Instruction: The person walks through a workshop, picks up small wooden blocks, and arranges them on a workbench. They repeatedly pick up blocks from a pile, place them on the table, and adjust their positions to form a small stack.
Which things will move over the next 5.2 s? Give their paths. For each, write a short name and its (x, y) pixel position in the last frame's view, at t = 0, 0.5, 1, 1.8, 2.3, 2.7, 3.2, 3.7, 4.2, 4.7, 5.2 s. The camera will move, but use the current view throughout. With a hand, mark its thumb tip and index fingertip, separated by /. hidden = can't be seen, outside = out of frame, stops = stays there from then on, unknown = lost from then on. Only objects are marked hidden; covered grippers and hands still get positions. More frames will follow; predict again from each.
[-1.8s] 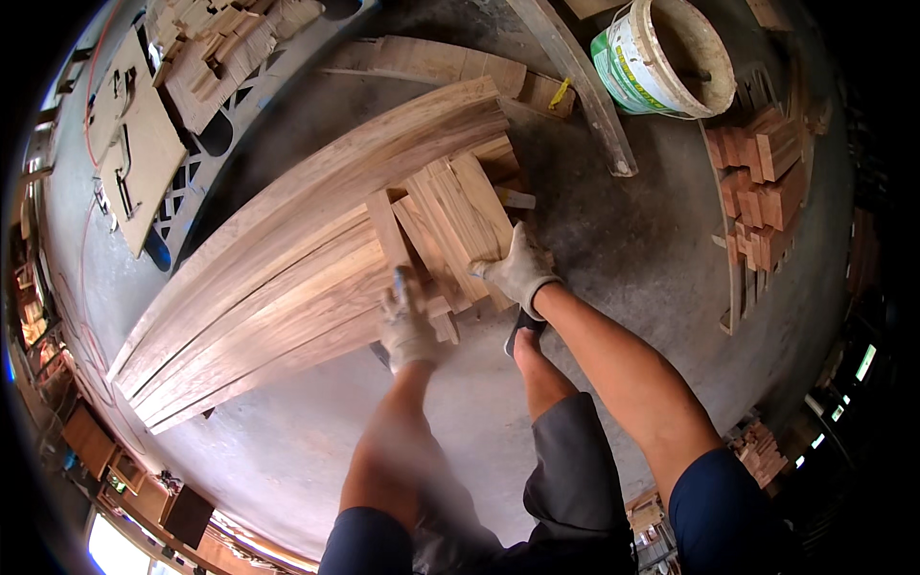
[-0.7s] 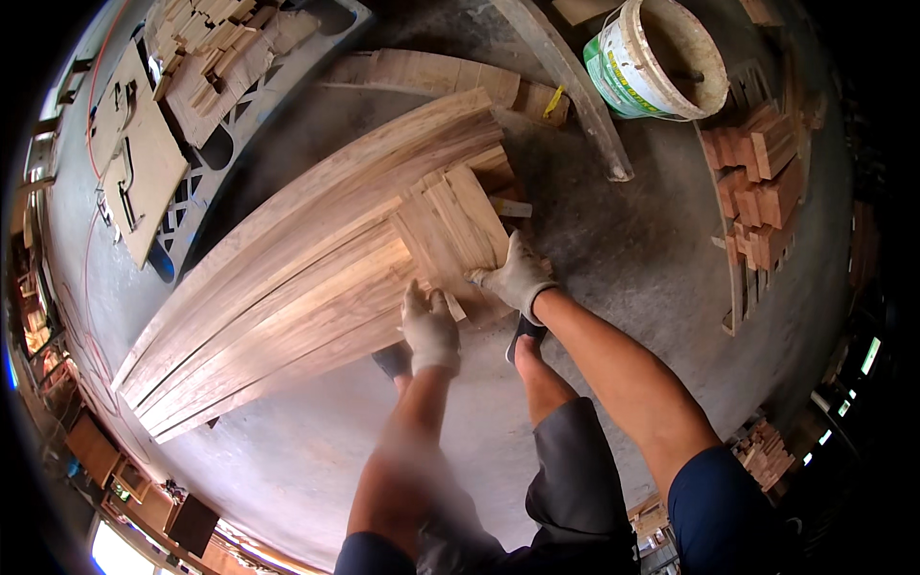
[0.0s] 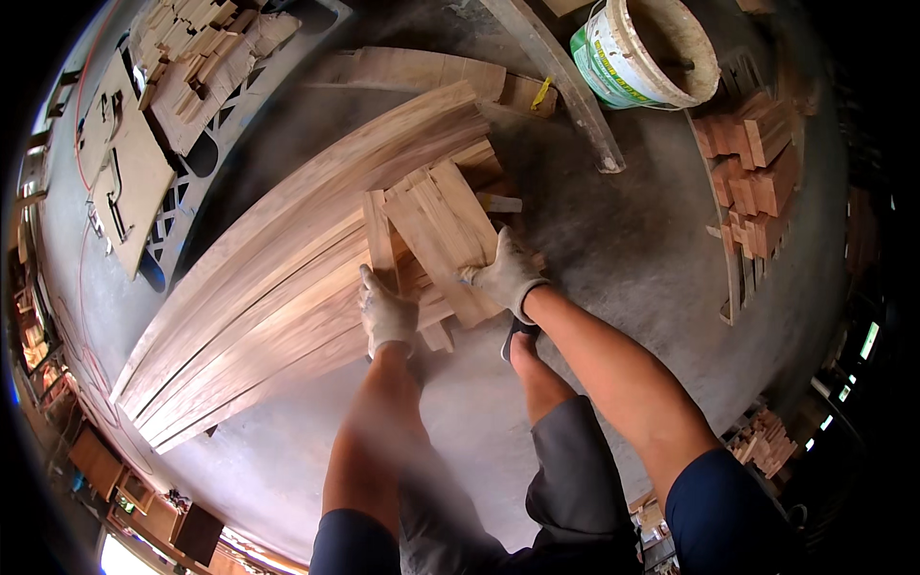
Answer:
bundle of wooden blocks with paper tag: (448, 237) (452, 229) (462, 247) (456, 307) (457, 304) (452, 311) (447, 319) (424, 300) (423, 295) (422, 296) (428, 283)
single wooden block: hidden hidden hidden hidden hidden hidden hidden (491, 375) (481, 380) (464, 379) (463, 380)
short wooden block: (379, 237) (408, 249) (447, 240) hidden hidden hidden hidden hidden hidden hidden hidden
left hand: (408, 293)/(361, 266) (459, 308)/(436, 313) (469, 263)/(438, 253) (439, 333)/(431, 320) (426, 329)/(425, 313) (402, 327)/(430, 308) (421, 337)/(433, 310) (395, 297)/(387, 291) (425, 300)/(400, 287) (425, 298)/(400, 286) (427, 291)/(408, 287)
right hand: (462, 275)/(497, 233) (461, 258)/(501, 226) (508, 219)/(492, 202) (492, 295)/(473, 300) (485, 286)/(468, 291) (468, 272)/(456, 279) (464, 300)/(467, 303) (507, 297)/(499, 299) (471, 366)/(472, 365) (474, 388)/(468, 379) (466, 404)/(458, 373)

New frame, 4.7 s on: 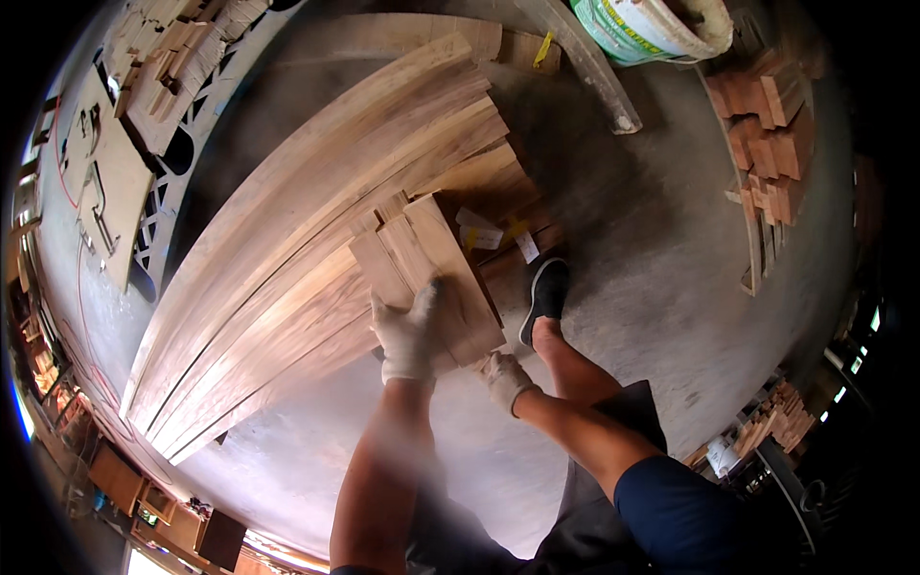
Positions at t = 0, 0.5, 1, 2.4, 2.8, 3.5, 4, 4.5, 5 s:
bundle of wooden blocks with paper tag: (427, 280) (433, 265) (434, 286) (467, 388) outside outside outside outside outside
single wooden block: (480, 368) (479, 381) (431, 293) (455, 410) outside outside outside outside outside
left hand: (430, 282)/(401, 271) (431, 274)/(411, 271) (386, 278)/(424, 275) (381, 394)/(427, 364) outside/(352, 574) outside outside outside unknown
right hand: (491, 376)/(485, 367) (485, 405)/(473, 369) (464, 239)/(460, 228) (505, 325)/(471, 335) outside/(400, 542) outside outside outside outside

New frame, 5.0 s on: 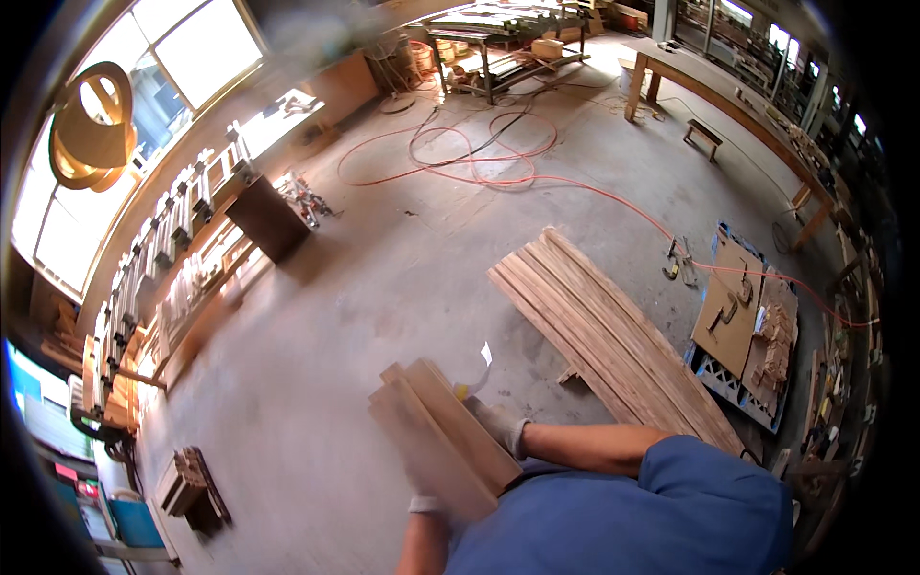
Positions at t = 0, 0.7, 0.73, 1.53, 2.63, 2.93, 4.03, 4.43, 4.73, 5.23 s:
bundle of wooden blocks with paper tag: (441, 436) (409, 258) (410, 254) (451, 120) (559, 89) (590, 83) (678, 93) (692, 97) (694, 90) (699, 80)
single wooden block: (436, 438) (405, 264) (404, 260) (446, 124) (552, 90) (585, 85) (671, 89) (689, 95) (691, 88) (696, 82)
right hand: (455, 400)/(446, 422) (437, 245)/(427, 256) (436, 242)/(427, 251) (471, 119)/(465, 128) (566, 92)/(573, 98) (601, 89)/(598, 94) (679, 103)/(677, 105) (695, 107)/(693, 109) (697, 98)/(695, 101) (705, 88)/(703, 90)

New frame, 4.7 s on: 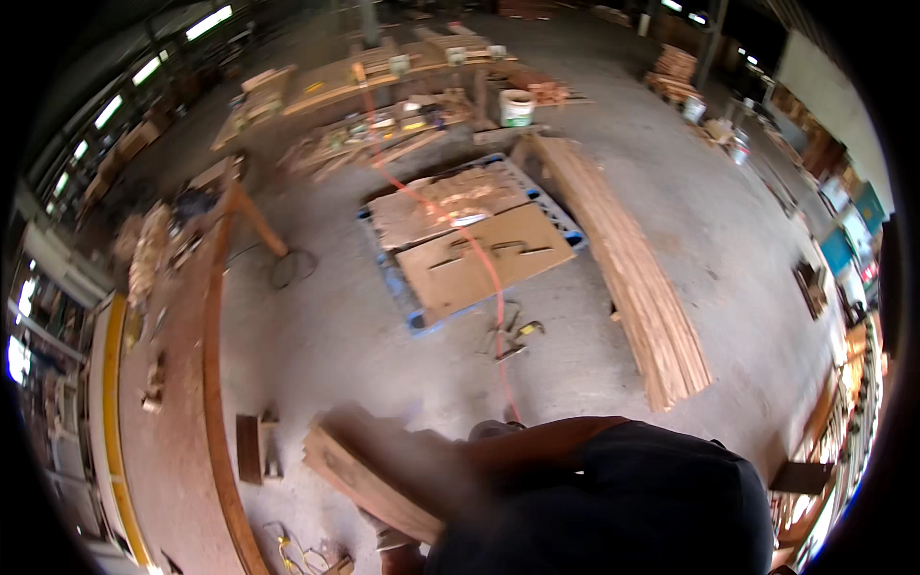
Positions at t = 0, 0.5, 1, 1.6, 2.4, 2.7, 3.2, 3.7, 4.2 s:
bundle of wooden blocks with paper tag: (385, 471) (285, 487) (228, 470) (175, 456) (187, 445) (185, 445) (175, 465) stops
single wooden block: (371, 486) (287, 494) (232, 476) (178, 461) (189, 451) (187, 454) (174, 475) (155, 468) (182, 526)
left hand: (355, 473)/(368, 447) (276, 489)/(279, 468) (223, 483)/(228, 464) (168, 470)/(165, 445) (193, 466)/(195, 446) (190, 467)/(194, 448) (181, 488)/(187, 478) (171, 477)/(174, 487) (199, 522)/(202, 536)
right hand: (390, 452)/(379, 460) (293, 463)/(292, 469) (237, 449)/(243, 458) (191, 429)/(199, 442) (191, 426)/(197, 439) (190, 430)/(197, 441) (184, 451)/(193, 448) (181, 449)/(193, 447) (174, 462)/(162, 433)

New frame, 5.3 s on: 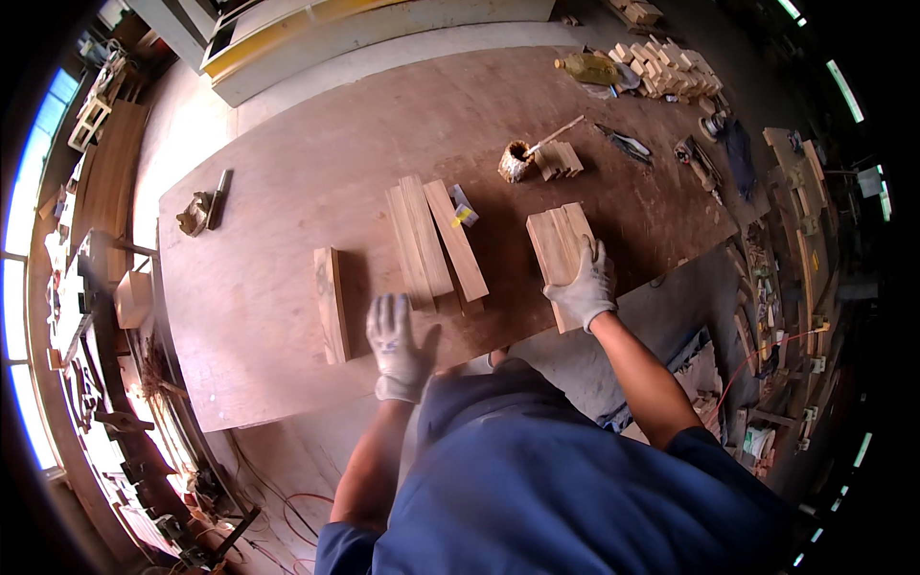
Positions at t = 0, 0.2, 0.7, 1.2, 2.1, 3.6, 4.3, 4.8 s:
bundle of wooden blocks with paper tag: (434, 241) (434, 241) (427, 239) (357, 176) (353, 167) stops
single wooden block: (332, 305) (332, 305) (332, 305) (345, 303) (369, 299) (453, 291) (494, 292) (493, 300)
small stack of wooden blocks: (565, 259) (561, 264) (563, 262) (563, 262) (541, 261) (469, 257) stops
left hand: (429, 327)/(396, 295) (440, 331)/(403, 301) (447, 320)/(405, 299) (362, 237)/(336, 226) (385, 338)/(368, 330) (414, 337)/(436, 354) (441, 326)/(454, 324) (432, 322)/(463, 337)
right hand: (550, 289)/(590, 237) (542, 295)/(574, 251) (451, 289)/(464, 291) (381, 231)/(391, 221) (519, 308)/(571, 265) (507, 263)/(493, 270) (549, 252)/(535, 261) (553, 254)/(538, 256)

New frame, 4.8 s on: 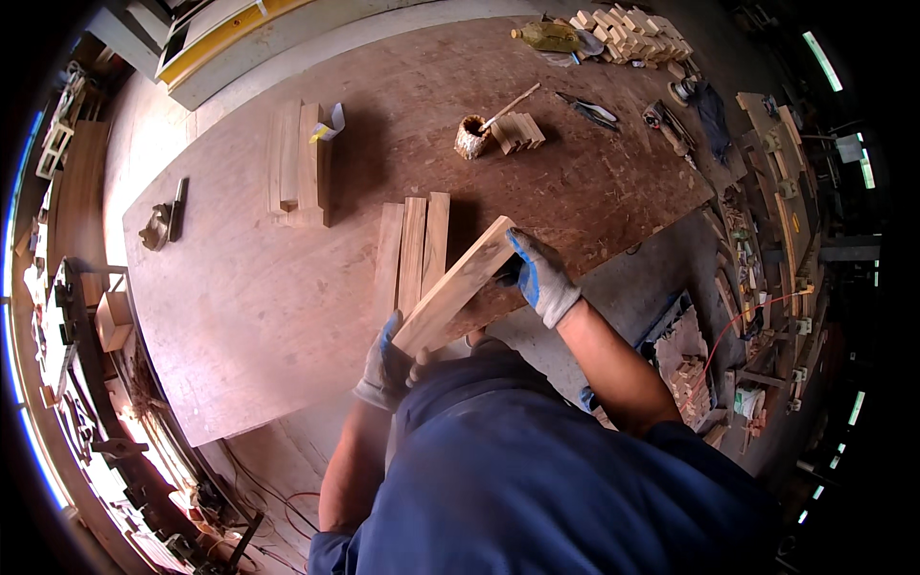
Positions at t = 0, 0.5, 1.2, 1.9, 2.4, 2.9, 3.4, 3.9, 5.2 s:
single wooden block: (454, 286) (459, 288) (477, 254) (476, 257) (492, 244) (467, 295) (446, 286) (455, 285) (441, 297)
left hand: (394, 314)/(430, 325) (386, 305)/(427, 325) (440, 306)/(433, 286) (433, 310)/(448, 307) (475, 331)/(451, 290) (425, 265)/(441, 260) (406, 281)/(411, 278) (391, 306)/(393, 300) (386, 312)/(378, 283)
right hand: (516, 232)/(501, 235) (525, 231)/(506, 240) (493, 256)/(471, 264) (482, 277)/(472, 274) (476, 284)/(465, 275) (512, 302)/(471, 322) (513, 301)/(495, 305) (532, 258)/(513, 269) (517, 301)/(501, 272)

